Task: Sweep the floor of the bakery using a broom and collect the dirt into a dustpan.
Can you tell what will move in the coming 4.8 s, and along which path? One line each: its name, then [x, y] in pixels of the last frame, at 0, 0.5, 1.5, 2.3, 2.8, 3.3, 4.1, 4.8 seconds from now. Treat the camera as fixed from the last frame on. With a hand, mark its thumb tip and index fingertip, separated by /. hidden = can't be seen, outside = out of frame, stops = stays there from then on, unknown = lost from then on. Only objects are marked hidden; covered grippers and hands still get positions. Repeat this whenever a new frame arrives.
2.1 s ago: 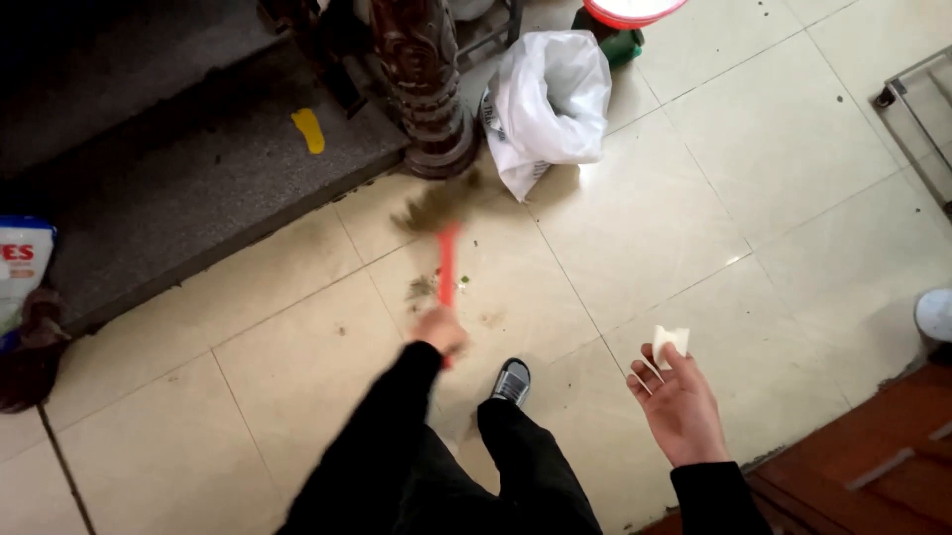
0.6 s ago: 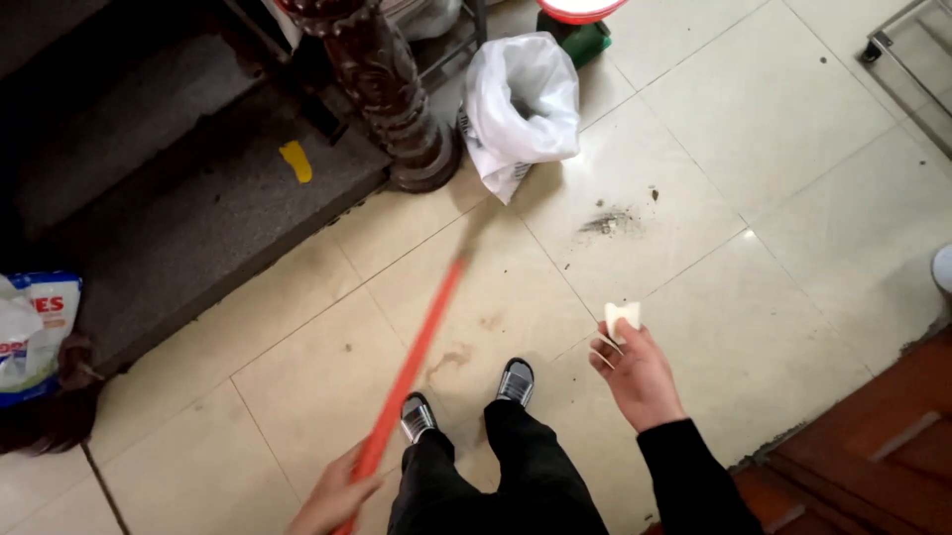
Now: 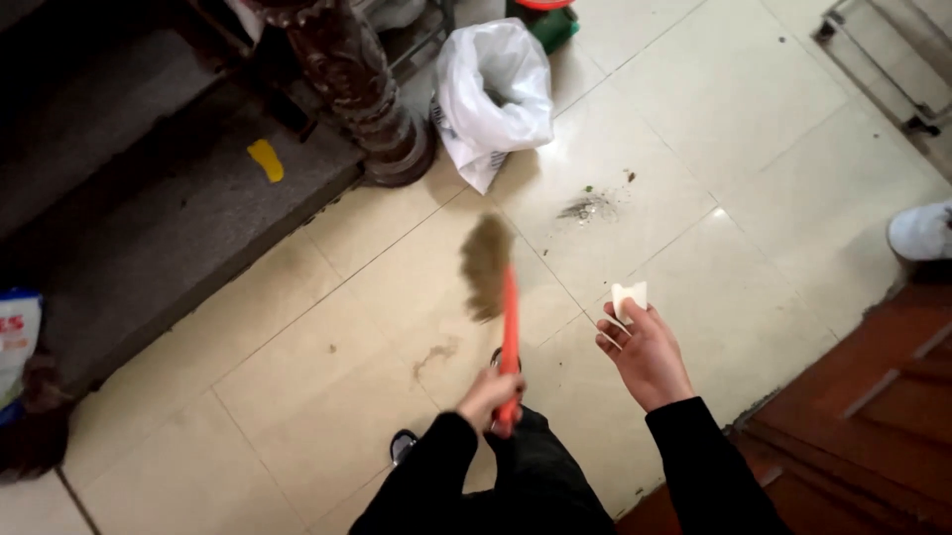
straw broom with red handle: [509, 315] [491, 262] [465, 230] [239, 475] [411, 337] [450, 301] [391, 509] [477, 439]
small white piece of food: [629, 299] [677, 304] outside hidden hidden outside outside outside
left hand: [516, 387]/[511, 393] [462, 343]/[463, 338] [396, 260]/[400, 251] [202, 407]/[236, 428] [371, 287]/[385, 290] [378, 247]/[392, 249] [362, 469]/[365, 460] [403, 396]/[434, 396]
right hand: [626, 300]/[620, 298] [675, 308]/[674, 307] outside unknown

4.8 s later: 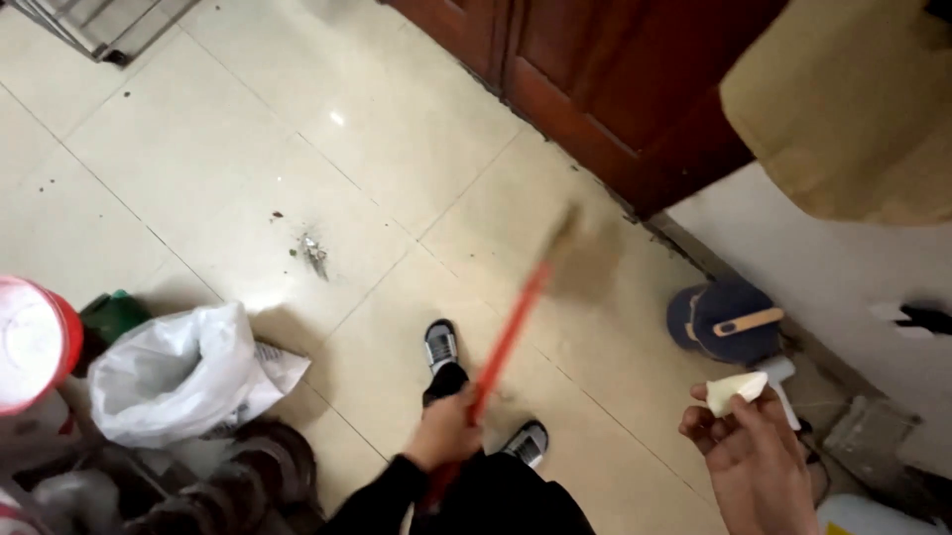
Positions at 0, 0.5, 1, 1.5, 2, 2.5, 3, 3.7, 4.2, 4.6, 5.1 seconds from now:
straw broom with red handle: [509, 339] [467, 225] [344, 209] [426, 117] [336, 118] [379, 49] [219, 103] [255, 3] outside outside [19, 50]
small white piece of food: [735, 391] [645, 268] [548, 125] outside outside outside outside outside outside outside outside
left hand: [475, 425]/[475, 391] [431, 280]/[433, 280] [345, 284]/[338, 277] [432, 167]/[427, 173] [368, 170]/[361, 175] [383, 95]/[386, 100] [259, 142]/[249, 147] [270, 40]/[271, 44] [243, 3]/[239, 16] outside/[270, 0] [52, 65]/[66, 83]
right hand: [741, 396]/[739, 388] [645, 271]/[643, 268] [549, 127]/[547, 123] outside outside outside outside outside outside outside outside

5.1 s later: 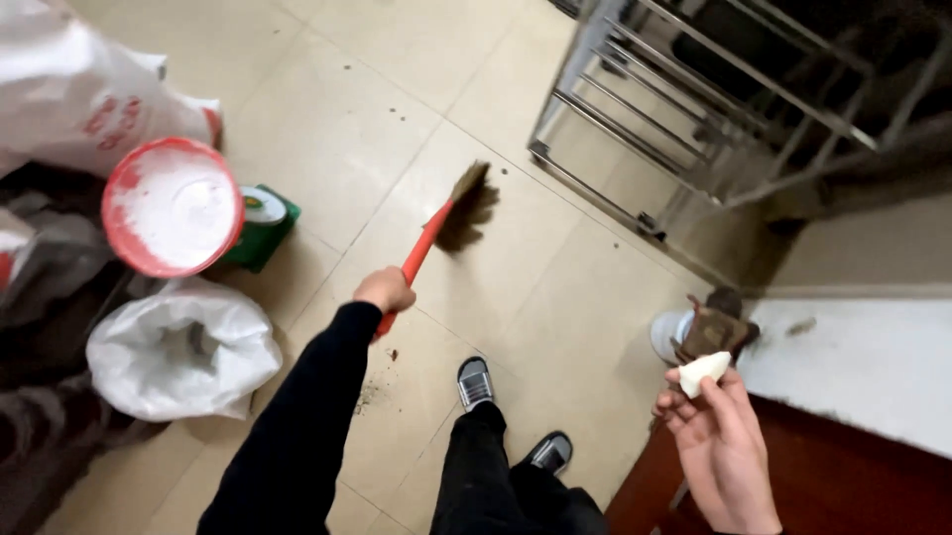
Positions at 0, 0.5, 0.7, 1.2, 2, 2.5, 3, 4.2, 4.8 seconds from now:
straw broom with red handle: [424, 245] [385, 388] [362, 487] outside outside [419, 298] [390, 405] [383, 356] [334, 90]
small white piece of food: [702, 372] [554, 260] [496, 247] [420, 265] [360, 233] [456, 70] [448, 79] [431, 10] outside
small pile of dirt and debris: [367, 395] [367, 395] [367, 395] [367, 395] [367, 395] [367, 395] [367, 395] [367, 395] [335, 91]
left hand: [405, 296]/[398, 292] [402, 530]/[384, 502] outside outside outside [492, 282]/[472, 307] [472, 420]/[467, 421] [458, 364]/[450, 370] [380, 133]/[374, 136]
right hand: [705, 381]/[702, 362] [558, 270]/[551, 263] [501, 249]/[501, 245] [424, 269]/[424, 262] [363, 232]/[367, 230] [459, 67]/[457, 67] [452, 79]/[448, 81] [435, 6]/[433, 14] outside

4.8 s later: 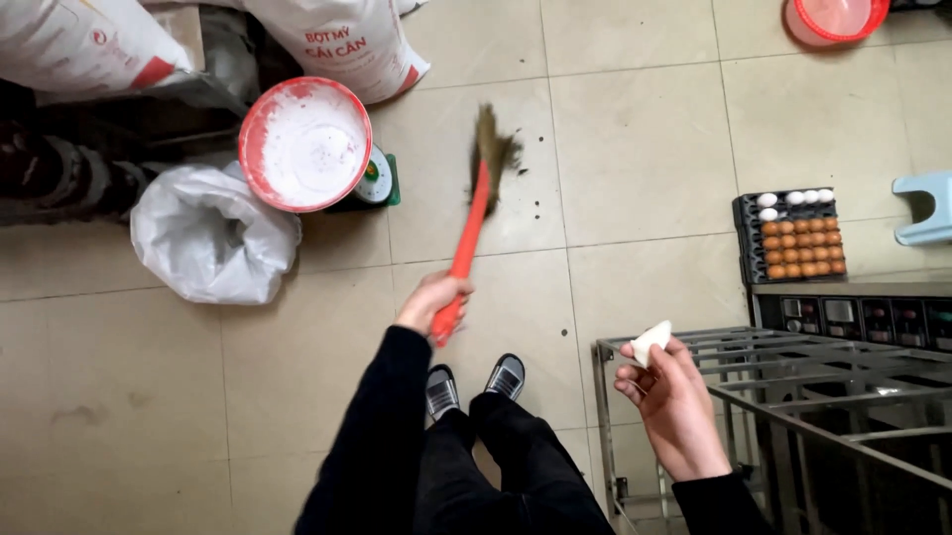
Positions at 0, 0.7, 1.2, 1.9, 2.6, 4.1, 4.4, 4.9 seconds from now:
straw broom with red handle: [472, 230] [455, 372] [477, 184] [407, 218] outside [512, 79] [538, 105] [622, 231]
small white piece of food: [650, 342] [647, 321] [658, 369] [517, 504] outside [540, 394] [596, 381] [696, 390]
small pile of dirt and debris: [507, 152] [526, 144] stops
left hand: [470, 293]/[462, 293] [471, 417]/[459, 416] [470, 228]/[455, 241] [290, 262]/[303, 241] outside [445, 69]/[457, 82] [456, 112]/[479, 106] [573, 221]/[572, 225]
right hand: [658, 346]/[655, 342] [651, 327]/[650, 322] [659, 377]/[662, 374] [510, 510]/[519, 501] outside [533, 395]/[536, 393] [595, 385]/[598, 386] [694, 394]/[695, 388]

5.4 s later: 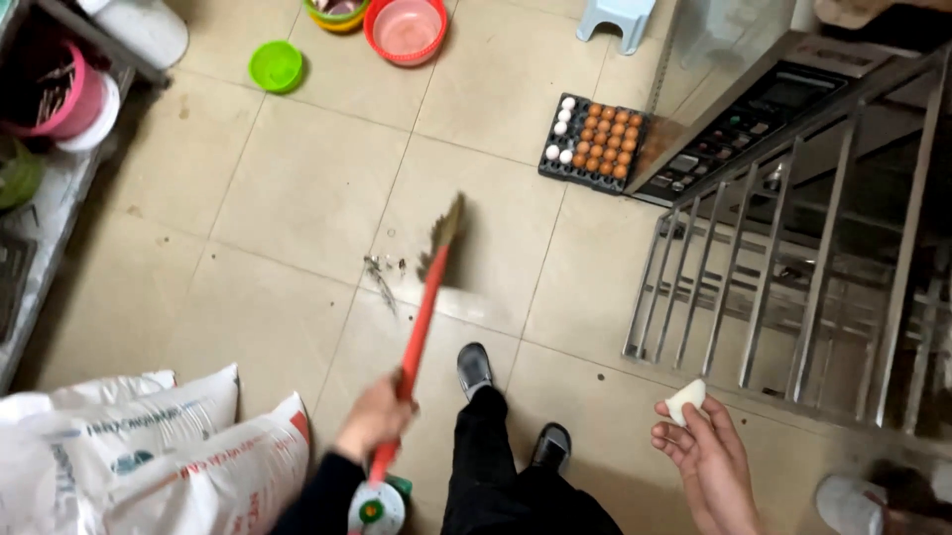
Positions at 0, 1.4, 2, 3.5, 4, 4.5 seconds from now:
straw broom with red handle: [421, 327] [425, 368] [299, 287] [387, 146] [264, 172] [159, 231]
small white piece of food: [684, 400] [560, 293] [535, 303] [471, 77] [359, 73] [220, 49]
left hand: [411, 403]/[408, 385] [403, 462]/[390, 413] [271, 346]/[276, 329] [402, 207]/[398, 197] [287, 210]/[292, 209] [177, 290]/[179, 293]
right hand: [688, 411]/[686, 398] [563, 298]/[561, 291] [536, 308]/[536, 306] [471, 79]/[474, 79] [363, 75]/[367, 72] [222, 53]/[225, 51]

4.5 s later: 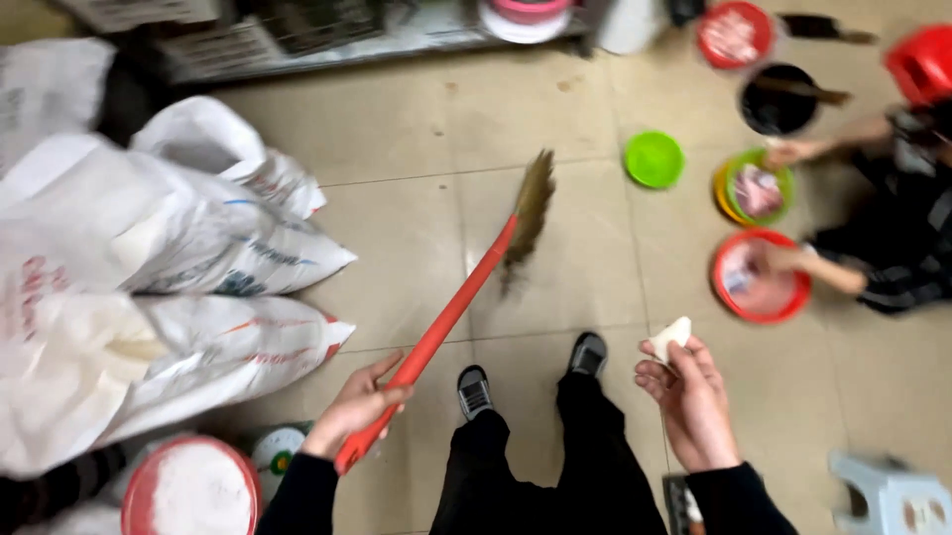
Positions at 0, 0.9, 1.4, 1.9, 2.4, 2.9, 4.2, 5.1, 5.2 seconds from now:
straw broom with red handle: [454, 309] [496, 242] [363, 202] [348, 161] [282, 122] [386, 198] [470, 120] [528, 223] [512, 229]
small white piece of food: [671, 337] [709, 173] [668, 163] [543, 148] [594, 203] [541, 132] [701, 98] [739, 167] [739, 179]
left hand: [409, 387]/[403, 354] [517, 316]/[484, 301] [409, 251]/[403, 256] [333, 232]/[341, 210] [322, 172]/[316, 183] [369, 268]/[367, 247] [460, 183]/[453, 171] [502, 277]/[500, 276] [483, 298]/[482, 284]
right hand: [669, 347]/[671, 339] [716, 177]/[715, 170] [668, 171]/[671, 167] [545, 152]/[545, 150] [595, 207]/[597, 204] [544, 136]/[549, 134] [706, 102]/[706, 101] [745, 175]/[742, 168] [746, 184]/[740, 180]

